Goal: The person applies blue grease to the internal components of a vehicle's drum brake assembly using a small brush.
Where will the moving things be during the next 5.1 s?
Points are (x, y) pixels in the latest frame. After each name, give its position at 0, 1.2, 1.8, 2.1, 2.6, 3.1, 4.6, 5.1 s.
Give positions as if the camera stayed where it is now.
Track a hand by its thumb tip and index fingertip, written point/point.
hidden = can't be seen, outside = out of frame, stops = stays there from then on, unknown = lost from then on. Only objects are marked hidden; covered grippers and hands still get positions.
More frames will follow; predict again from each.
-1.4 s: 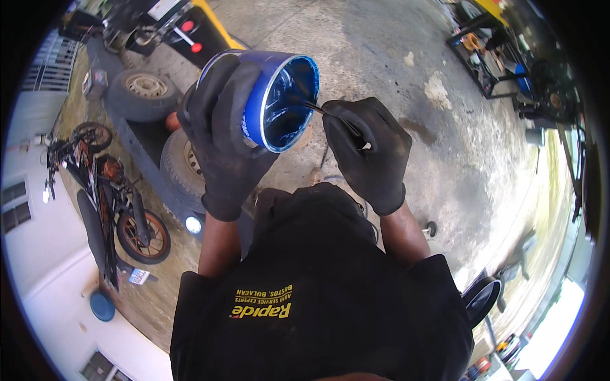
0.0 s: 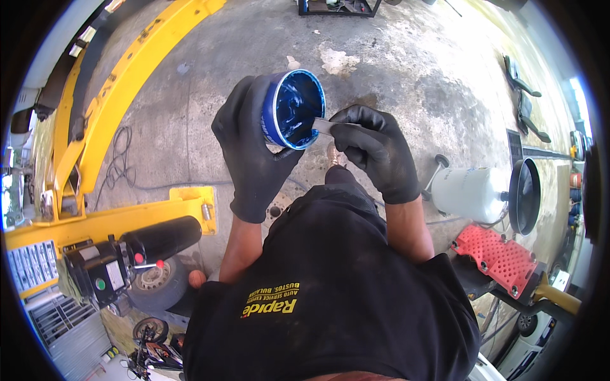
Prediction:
blue grease tub: (288, 110) (337, 19) outside outside outside hidden (351, 5) (348, 7)
small flat grease applicator brush: (325, 127) hidden hidden hidden outside stops
left hand: (310, 134)/(268, 81) (352, 34)/(321, 5) (353, 15)/outside (356, 14)/outside (363, 10)/outside unknown
right hand: (339, 134)/(333, 133) outside outside outside stops

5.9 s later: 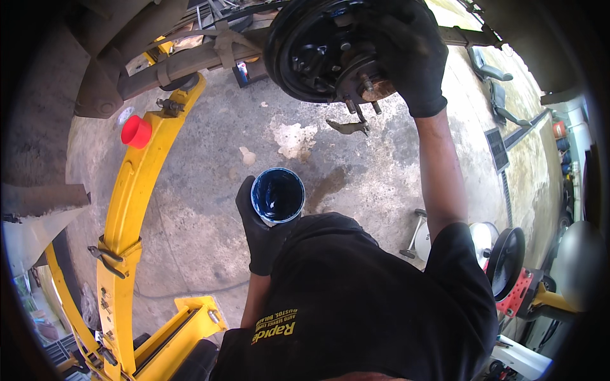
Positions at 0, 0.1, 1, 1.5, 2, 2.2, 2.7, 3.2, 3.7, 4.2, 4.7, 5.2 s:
blue grease tub: (277, 196) (277, 196) (274, 195) (278, 194) (279, 194) (274, 194) (276, 192) (274, 192) (275, 192) (279, 194) (310, 200) (404, 218)
small flat grease applicator brush: (347, 19) (348, 19) (356, 14) (350, 14) (350, 16) (358, 10) (362, 11) (366, 12) (312, 165) (305, 193) (346, 217) (434, 236)
left hand: (300, 213)/(251, 180) (300, 213)/(251, 180) (297, 211)/(249, 180) (299, 212)/(251, 178) (300, 212)/(251, 177) (299, 210)/(250, 179) (297, 210)/(249, 176) (295, 209)/(249, 174) (296, 210)/(250, 175) (300, 216)/(261, 174) (326, 228)/(299, 177) (409, 242)/(402, 193)
right hand: (372, 34)/(364, 14) (375, 31)/(371, 13) (382, 24)/(375, 9) (379, 30)/(370, 7) (382, 31)/(370, 12) (384, 24)/(379, 10) (391, 24)/(385, 7) (388, 27)/(387, 13) (319, 175)/(318, 162) (314, 204)/(312, 191) (350, 229)/(351, 219) (433, 244)/(438, 237)

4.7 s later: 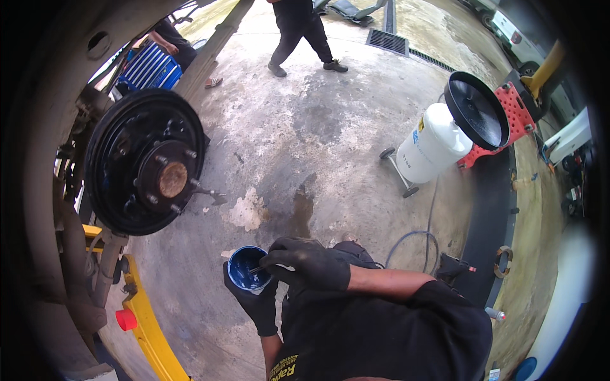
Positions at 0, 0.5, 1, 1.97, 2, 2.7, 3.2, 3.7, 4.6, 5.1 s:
blue grease tub: (249, 270) (321, 210) (345, 202) (340, 207) (340, 206) (353, 197) (350, 200) (351, 191) (355, 197) (350, 208)
small flat grease applicator brush: (259, 269) (350, 200) (380, 191) (367, 198) (367, 197) (378, 188) (375, 188) (377, 187) (383, 202) (378, 205)
left hand: (278, 276)/(227, 263) (350, 220)/(297, 197) (370, 213)/(322, 191) (363, 217)/(315, 198) (363, 216)/(316, 197) (376, 208)/(330, 187) (371, 209)/(326, 192) (367, 200)/(330, 181) (367, 208)/(357, 183) (369, 213)/(340, 197)
right hand: (272, 273)/(265, 266) (360, 206)/(357, 197) (388, 194)/(386, 187) (377, 202)/(371, 195) (378, 202)/(371, 195) (387, 194)/(382, 185) (385, 191)/(381, 183) (387, 186)/(381, 180) (394, 198)/(389, 197) (384, 199)/(382, 201)

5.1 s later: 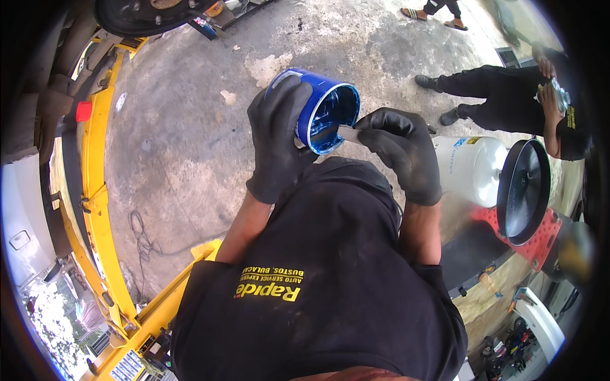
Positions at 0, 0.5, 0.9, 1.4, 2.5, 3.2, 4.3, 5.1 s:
blue grease tub: (317, 110) (308, 121) (314, 127) (310, 125) (169, 128) (151, 121) stops
small flat grease applicator brush: (350, 134) (339, 116) (346, 114) (339, 110) (151, 24) (152, 19) (155, 17) (158, 16)
left hand: (337, 136)/(310, 87) (328, 148)/(290, 92) (332, 153)/(295, 95) (330, 150)/(289, 98) (190, 133)/(148, 129) (170, 129)/(135, 117) stops
right hand: (362, 134)/(359, 135) (350, 124)/(343, 118) (358, 121)/(349, 115) (353, 116)/(346, 116) (153, 34)/(157, 28) (157, 23)/(153, 23) (159, 24)/(158, 25) (163, 24)/(159, 26)

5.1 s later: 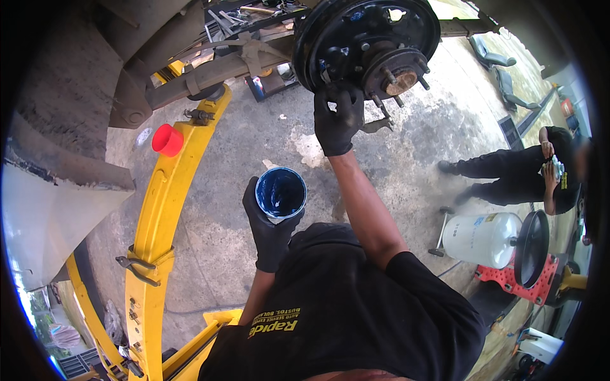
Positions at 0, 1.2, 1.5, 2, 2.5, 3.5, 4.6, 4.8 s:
small flat grease applicator brush: (326, 78) (325, 75) (323, 76) (324, 82) (324, 82) (324, 97) (328, 81) (328, 83)
left hand: (303, 211)/(257, 181) (304, 211)/(255, 179) (302, 211)/(256, 179) (303, 210)/(256, 179) (302, 209)/(257, 178) (301, 202)/(260, 168) (304, 209)/(256, 176) (303, 208)/(256, 175)
right hand: (325, 90)/(328, 92) (321, 90)/(325, 90) (319, 90)/(322, 89) (321, 94)/(324, 92) (320, 95)/(324, 95) (323, 112)/(334, 108) (325, 92)/(335, 93) (325, 92)/(336, 95)

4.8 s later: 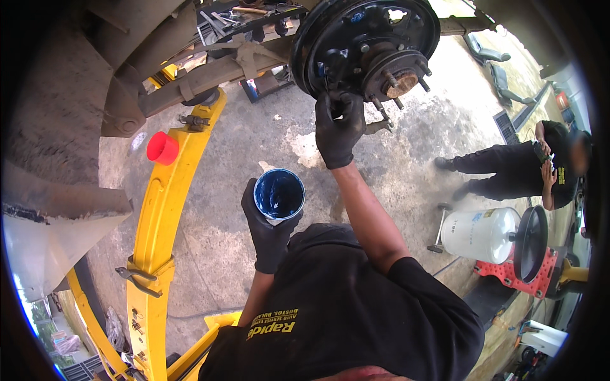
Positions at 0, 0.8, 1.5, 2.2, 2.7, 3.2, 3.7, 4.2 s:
blue grease tub: (278, 195) (280, 193) (296, 180) (292, 181) (296, 183) (294, 189) (284, 200) hidden
small flat grease applicator brush: (326, 85) (325, 79) (332, 184) (315, 198) (313, 202) (329, 172) (345, 109) (346, 99)
left hand: (303, 212)/(254, 181) (303, 210)/(256, 179) (316, 184)/(297, 163) (310, 196)/(281, 169) (312, 198)/(286, 169) (313, 207)/(287, 166) (302, 213)/(260, 184) unknown
right hand: (323, 94)/(334, 97) (320, 93)/(330, 95) (343, 191)/(340, 182) (329, 200)/(320, 193) (318, 203)/(322, 200) (337, 175)/(332, 177) (347, 114)/(347, 110) (344, 107)/(347, 108)

